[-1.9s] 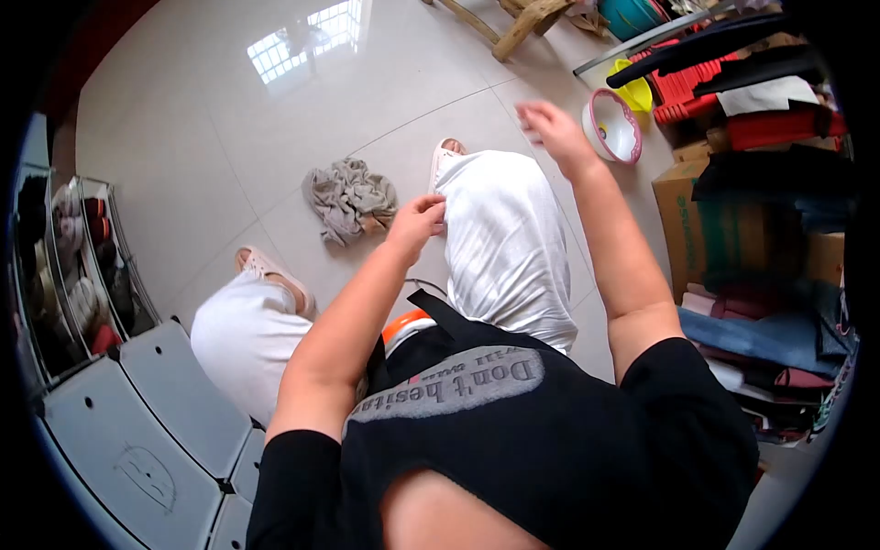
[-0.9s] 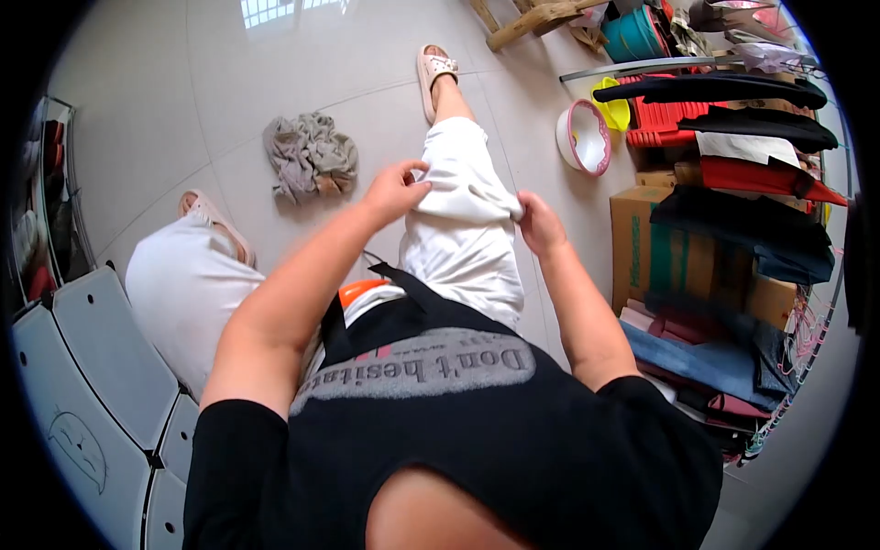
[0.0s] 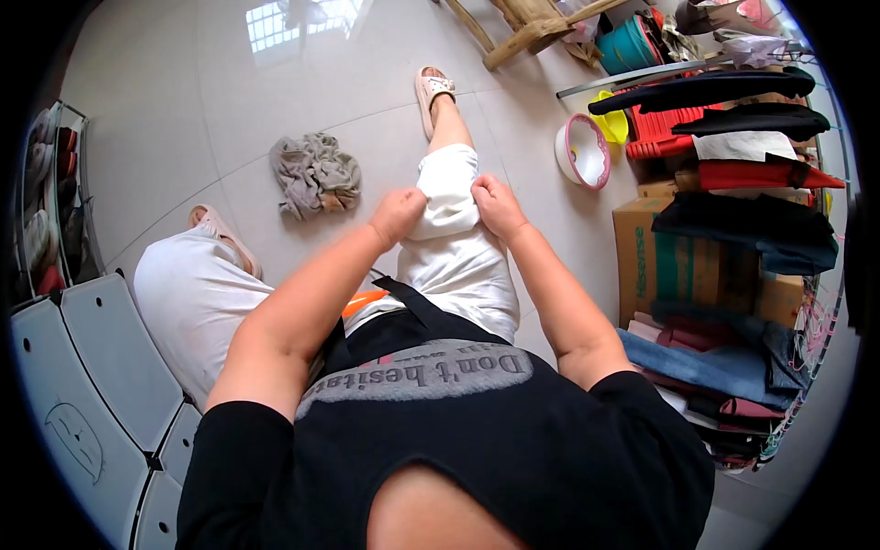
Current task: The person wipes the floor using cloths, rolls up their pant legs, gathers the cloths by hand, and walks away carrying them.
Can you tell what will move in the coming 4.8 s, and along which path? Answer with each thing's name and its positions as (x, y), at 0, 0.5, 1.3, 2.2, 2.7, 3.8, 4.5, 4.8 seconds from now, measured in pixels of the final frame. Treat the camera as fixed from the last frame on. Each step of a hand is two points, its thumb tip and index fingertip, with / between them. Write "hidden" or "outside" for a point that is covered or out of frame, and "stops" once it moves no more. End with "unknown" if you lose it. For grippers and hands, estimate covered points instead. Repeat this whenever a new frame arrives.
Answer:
left hand: (422, 200)/(420, 208) (427, 244)/(429, 229) (181, 321)/(184, 315) (198, 349)/(199, 344) (206, 364)/(208, 354) (240, 193)/(219, 168) (318, 200)/(287, 158) (304, 183)/(294, 159)
right hand: (473, 184)/(473, 192) (502, 220)/(500, 221) (237, 282)/(234, 271) (258, 269)/(261, 272) (260, 307)/(256, 305) (373, 164)/(367, 145) (322, 199)/(321, 160) (326, 180)/(319, 166)

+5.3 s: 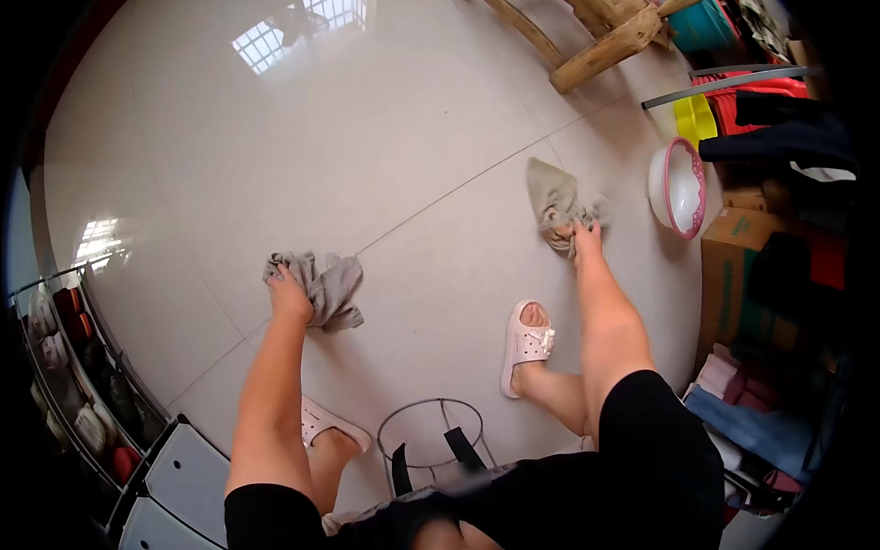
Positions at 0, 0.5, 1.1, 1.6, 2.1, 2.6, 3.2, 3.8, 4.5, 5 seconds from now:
grey cloth: (319, 286) (319, 287) (312, 291) (358, 375) (364, 388) (369, 388) (374, 389) (417, 345) stops
greenish-beige cloth: (561, 209) (529, 148) (397, 315) (404, 365) (502, 264) (397, 320) (567, 337) (616, 344) (597, 241) (502, 331)
left hand: (303, 303)/(277, 265) (301, 301)/(277, 263) (296, 297)/(275, 262) (354, 390)/(351, 359) (347, 396)/(338, 367) (351, 395)/(339, 368) (355, 391)/(346, 366) (424, 354)/(403, 316) (415, 355)/(407, 313) (414, 357)/(404, 311)
right hand: (571, 223)/(587, 220) (522, 146)/(537, 124) (428, 339)/(403, 330) (419, 381)/(395, 380) (522, 272)/(522, 241) (419, 345)/(402, 332) (579, 345)/(577, 311) (614, 342)/(617, 340) (579, 264)/(581, 242) (516, 333)/(500, 321)

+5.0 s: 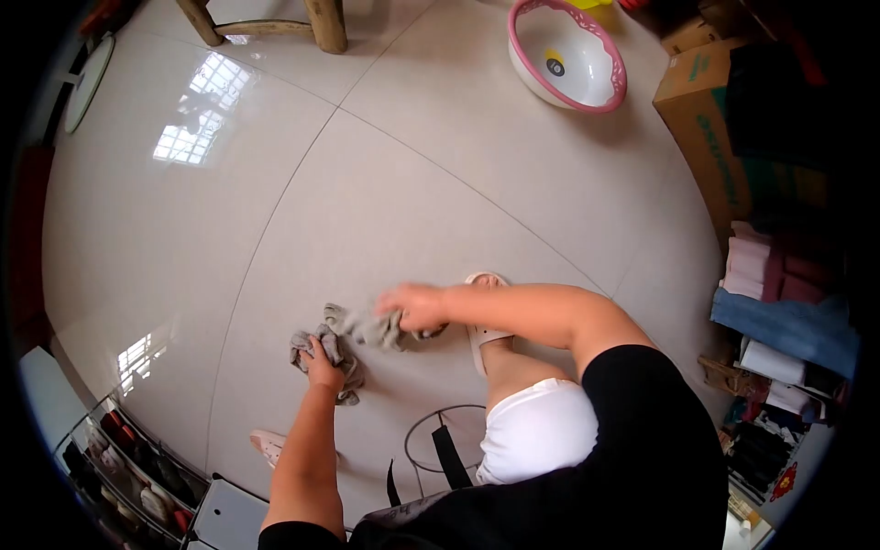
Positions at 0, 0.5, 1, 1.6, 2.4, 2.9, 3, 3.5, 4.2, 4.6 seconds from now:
grey cloth: (327, 360) (324, 357) (310, 358) (309, 367) (345, 321) (338, 323) (338, 320) (335, 321) (335, 323) (332, 316)
greenish-beige cloth: (378, 326) (535, 170) (360, 291) (629, 259) (575, 170) (480, 237) (529, 205) (636, 221) (576, 127) (458, 225)
left hand: (334, 372)/(309, 333) (330, 370)/(307, 336) (332, 370)/(303, 338) (310, 380)/(293, 345) (347, 328)/(329, 290) (343, 335)/(324, 291) (343, 334)/(324, 289) (339, 336)/(323, 290) (336, 335)/(322, 290) (344, 334)/(323, 289)
right hand: (402, 320)/(379, 314) (525, 180)/(553, 168) (413, 316)/(393, 309) (628, 257)/(642, 251) (560, 191)/(564, 171) (508, 240)/(495, 212) (560, 216)/(563, 190) (635, 223)/(633, 224) (567, 139)/(559, 134) (461, 247)/(448, 245)

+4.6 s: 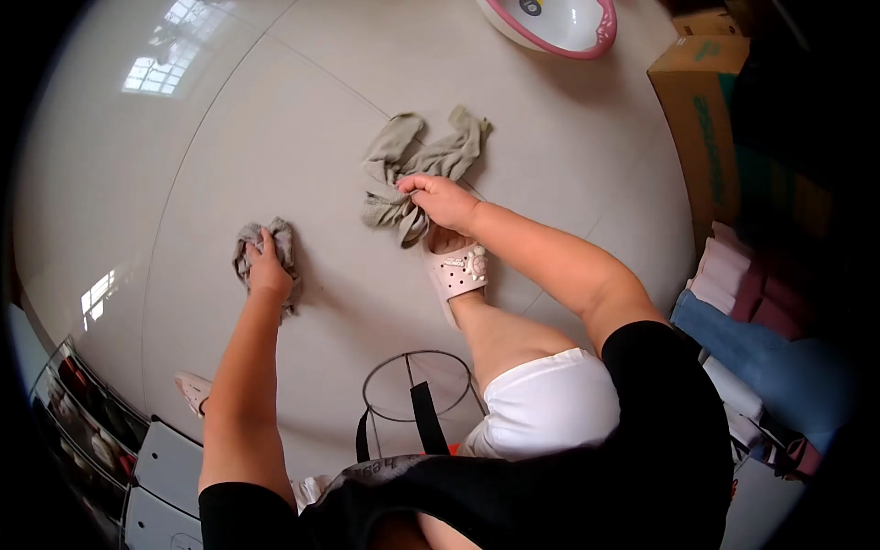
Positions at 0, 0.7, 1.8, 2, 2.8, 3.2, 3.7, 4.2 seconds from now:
grey cloth: (268, 257) (265, 259) (233, 379) (232, 379) (230, 377) (286, 367) (327, 420) (357, 437)
greenish-beige cloth: (415, 168) (433, 121) (382, 112) (289, 204) (349, 185) (320, 347) (346, 372) (393, 399)
left hand: (279, 278)/(262, 227) (281, 278)/(262, 230) (250, 387)/(231, 374) (249, 387)/(226, 374) (248, 384)/(224, 372) (304, 373)/(285, 362) (329, 428)/(301, 414) (370, 440)/(332, 430)
right hand: (416, 193)/(400, 189) (431, 153)/(434, 111) (384, 144)/(374, 106) (313, 242)/(282, 218) (381, 196)/(366, 173) (345, 358)/(329, 354) (337, 391)/(324, 370) (396, 402)/(385, 372)

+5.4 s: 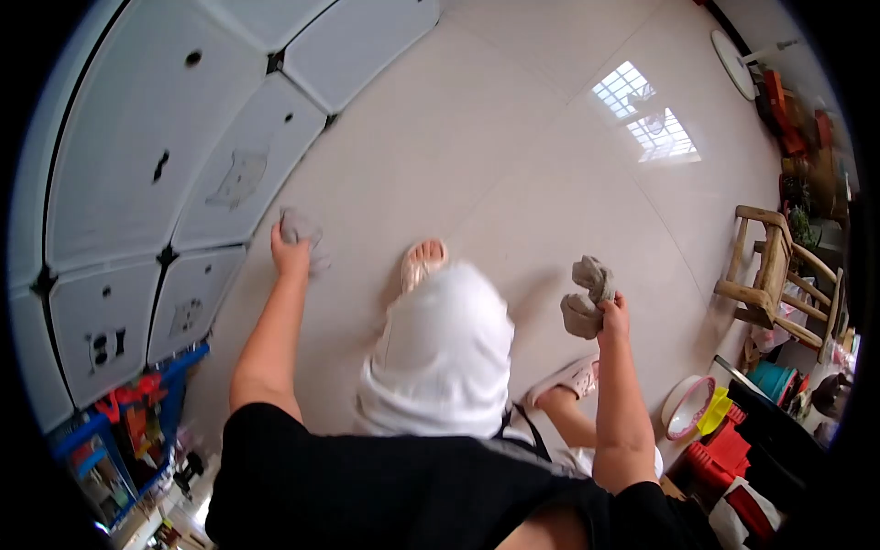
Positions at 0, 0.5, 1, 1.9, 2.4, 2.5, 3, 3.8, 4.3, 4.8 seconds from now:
grey cloth: (303, 239) (325, 171) (374, 143) (370, 97) (498, 68) (537, 82) (550, 230) (452, 63) (577, 102) (573, 242)
greenish-beige cloth: (588, 297) (581, 219) (581, 220) (586, 216) (588, 216) (587, 214) (593, 214) (608, 245) stops
left hand: (305, 238)/(281, 221) (331, 171)/(301, 163) (399, 153)/(381, 129) (381, 94)/(359, 83) (508, 88)/(518, 73) (536, 103)/(554, 95) (536, 263)/(552, 264) (454, 62)/(443, 42) (573, 122)/(587, 124) (550, 262)/(561, 272)
right hand: (602, 300)/(609, 285) (581, 218)/(593, 202) (587, 220)/(596, 198) (584, 222)/(592, 194) (586, 220)/(593, 197) (586, 220)/(593, 196) (590, 223)/(595, 198) (617, 262)/(628, 239) (618, 263)/(627, 239) (610, 265)/(616, 242)

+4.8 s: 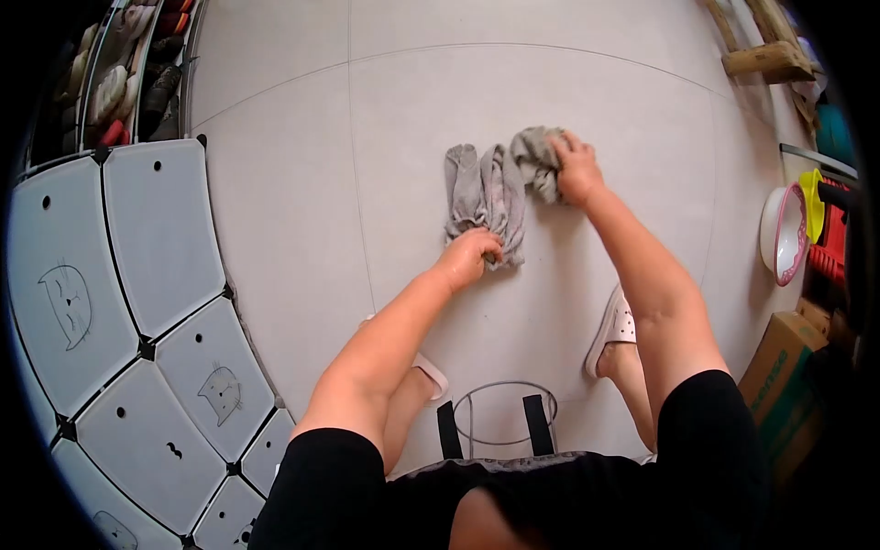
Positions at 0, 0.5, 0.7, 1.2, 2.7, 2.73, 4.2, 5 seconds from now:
grey cloth: (484, 203) (486, 371) (467, 349) (410, 279) (462, 428) (460, 437) (384, 374) (394, 380)
greenish-beige cloth: (540, 161) (529, 342) (553, 279) (633, 148) (517, 416) (519, 413) (681, 340) (387, 291)
left hand: (475, 254)/(496, 255) (472, 379)/(489, 382) (428, 350)/(448, 335) (409, 312)/(395, 274) (465, 441)/(440, 420) (465, 448)/(439, 428) (374, 380)/(359, 371) (384, 385)/(358, 375)
right hand: (565, 173)/(548, 139) (540, 333)/(521, 317) (588, 282)/(574, 249) (631, 145)/(645, 131) (533, 420)/(528, 395) (534, 418)/(530, 393) (688, 330)/(689, 323) (434, 305)/(409, 297)

